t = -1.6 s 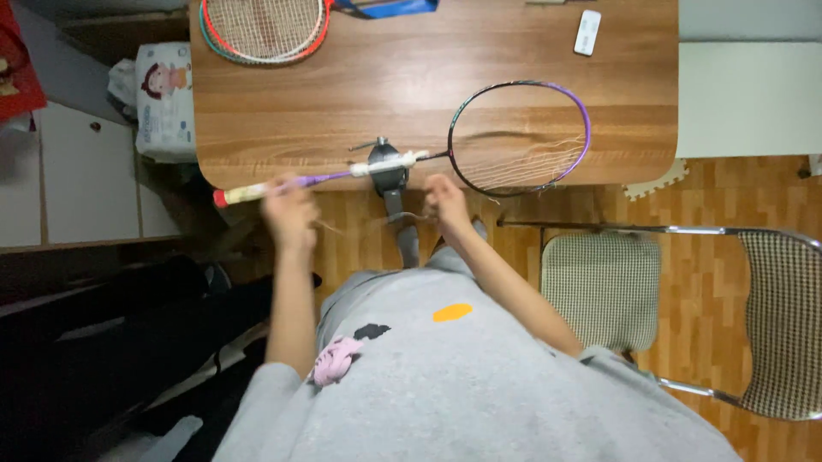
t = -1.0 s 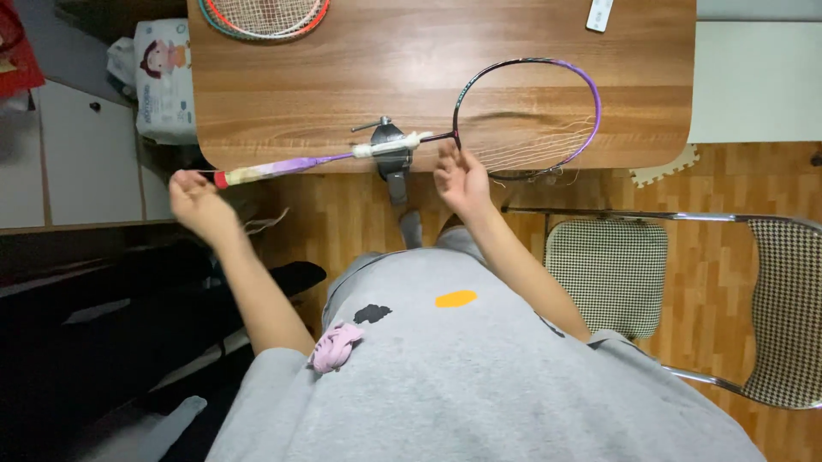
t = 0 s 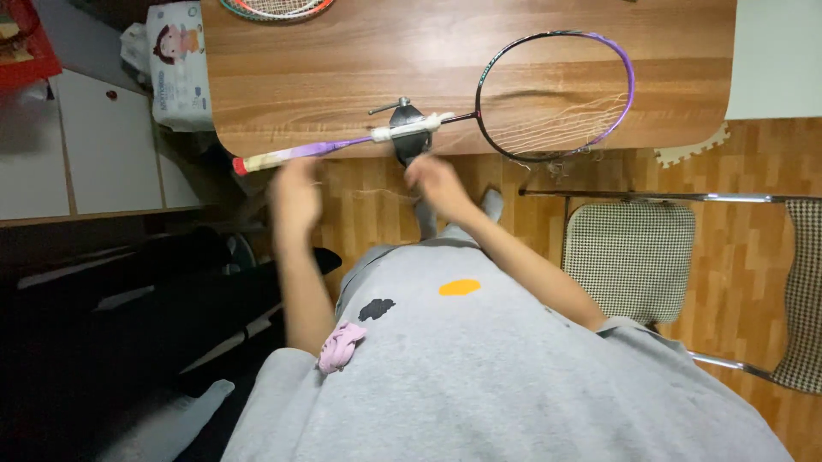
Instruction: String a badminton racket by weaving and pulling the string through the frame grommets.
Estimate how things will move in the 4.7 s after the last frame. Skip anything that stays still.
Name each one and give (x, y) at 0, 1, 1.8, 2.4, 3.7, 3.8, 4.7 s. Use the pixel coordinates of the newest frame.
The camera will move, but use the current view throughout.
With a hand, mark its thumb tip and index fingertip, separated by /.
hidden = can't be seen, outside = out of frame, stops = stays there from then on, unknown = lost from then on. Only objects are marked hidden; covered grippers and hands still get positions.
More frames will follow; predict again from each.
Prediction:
thin cream racket string: (443, 151) (443, 160) (337, 157) (367, 155) (441, 157) (362, 188) (354, 172)
left hand: (306, 166)/(315, 157) (392, 189)/(402, 188) (243, 164)/(248, 163) (288, 156)/(292, 156) (396, 202)/(402, 203) (315, 187)/(326, 191) (273, 200)/(276, 191)
right hand: (419, 175)/(413, 180) (374, 223)/(370, 225) (456, 135)/(438, 134) (410, 187)/(402, 146) (372, 241)/(364, 236) (382, 200)/(376, 180) (459, 136)/(444, 133)

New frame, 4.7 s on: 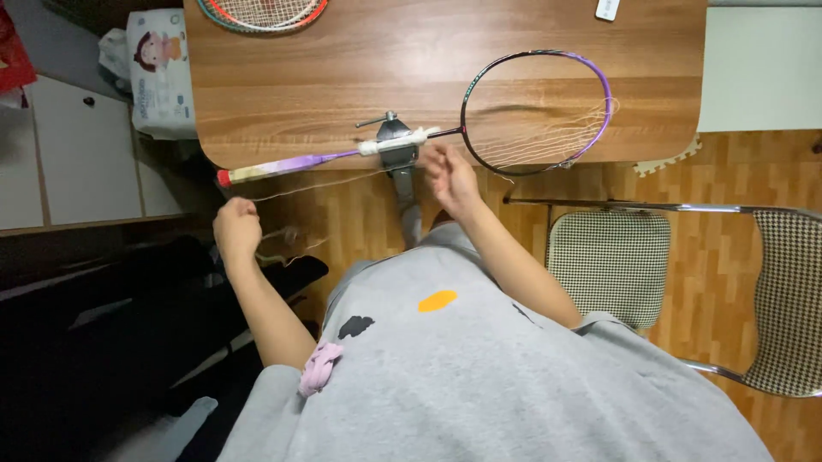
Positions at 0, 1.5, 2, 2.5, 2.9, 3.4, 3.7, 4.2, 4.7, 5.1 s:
thin cream racket string: (337, 182) (428, 166) (408, 170) (347, 172) (439, 155) (388, 156) (437, 150) (479, 163) (461, 171) (460, 176)
left hand: (254, 211)/(257, 202) (396, 189)/(404, 195) (356, 177)/(357, 191) (271, 204)/(277, 202) (297, 225)/(307, 211) (262, 189)/(270, 187) (303, 199)/(314, 187) (421, 204)/(427, 194) (435, 164)/(447, 153) (443, 165)/(452, 156)
right hand: (441, 148)/(427, 145) (392, 252)/(389, 240) (478, 265)/(458, 233) (435, 173)/(415, 177) (419, 195)/(410, 192) (433, 149)/(430, 139) (423, 163)/(420, 176) (493, 182)/(483, 197) (477, 170)/(473, 191) (478, 172)/(473, 194)

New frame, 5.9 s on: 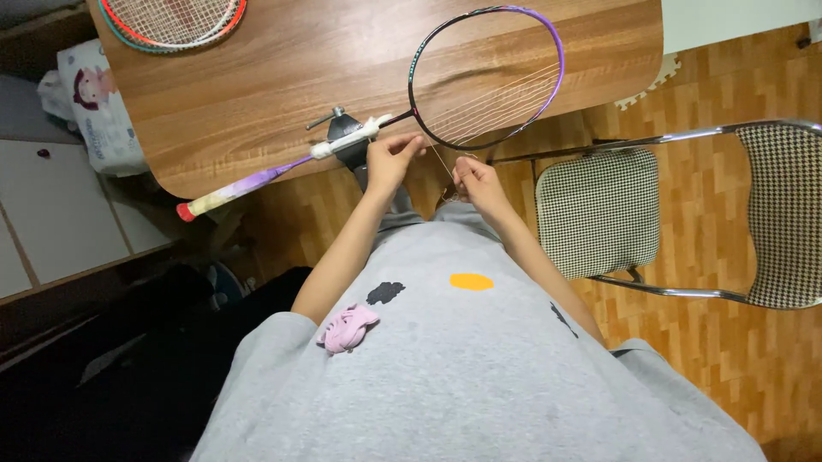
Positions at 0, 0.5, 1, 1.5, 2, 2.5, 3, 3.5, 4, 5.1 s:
thin cream racket string: (442, 160) (442, 160) (443, 159) (443, 157) (442, 156) (441, 154) (441, 154) (442, 150) (447, 150) (459, 137)
left hand: (419, 140)/(421, 136) (417, 142)/(415, 140) (420, 127)/(423, 127) (416, 121)/(421, 121) (415, 120)/(421, 122) (413, 117)/(421, 119) (414, 115)/(423, 118) (419, 116)/(428, 115) (419, 113)/(424, 116) (426, 112)/(427, 108)
right hand: (461, 160)/(460, 182) (458, 161)/(457, 183) (458, 162)/(458, 184) (456, 161)/(456, 182) (455, 160)/(455, 181) (452, 160)/(453, 179) (452, 159)/(453, 180) (454, 158)/(456, 179) (459, 153)/(461, 174) (473, 147)/(487, 164)

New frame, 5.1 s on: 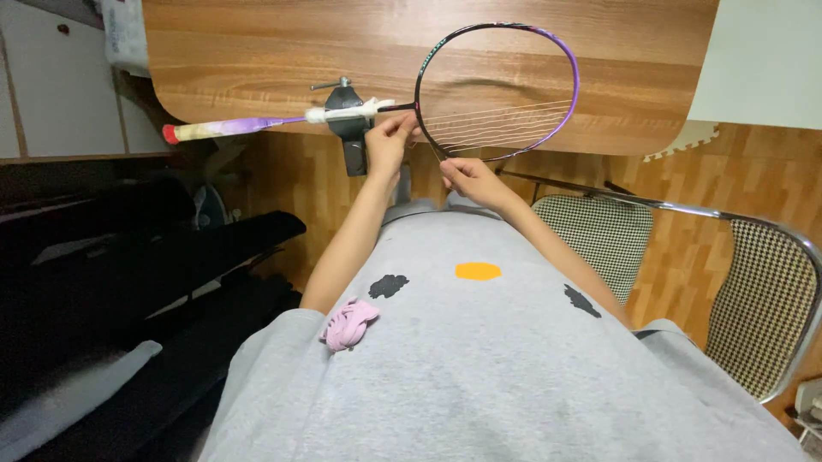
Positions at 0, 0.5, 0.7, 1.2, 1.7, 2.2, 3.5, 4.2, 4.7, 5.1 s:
thin cream racket string: (434, 151) (442, 153) (441, 158) (475, 174) (521, 137) (535, 126) (548, 124) (560, 117) (579, 192) (547, 164)
left hand: (411, 118)/(414, 113) (432, 113)/(436, 105) (417, 99)/(417, 104) (489, 107)/(487, 101) (553, 97)/(559, 91) (547, 109)/(548, 101) (553, 109)/(554, 102) (565, 112)/(549, 95) (559, 131)/(558, 126) (533, 246)/(534, 249)
right hand: (441, 166)/(451, 186) (448, 173)/(456, 190) (448, 181)/(457, 194) (519, 176)/(512, 191) (529, 168)/(523, 159) (557, 135)/(576, 105) (574, 123)/(569, 108) (605, 118)/(592, 117) (627, 229)/(627, 228) (566, 183)/(544, 197)

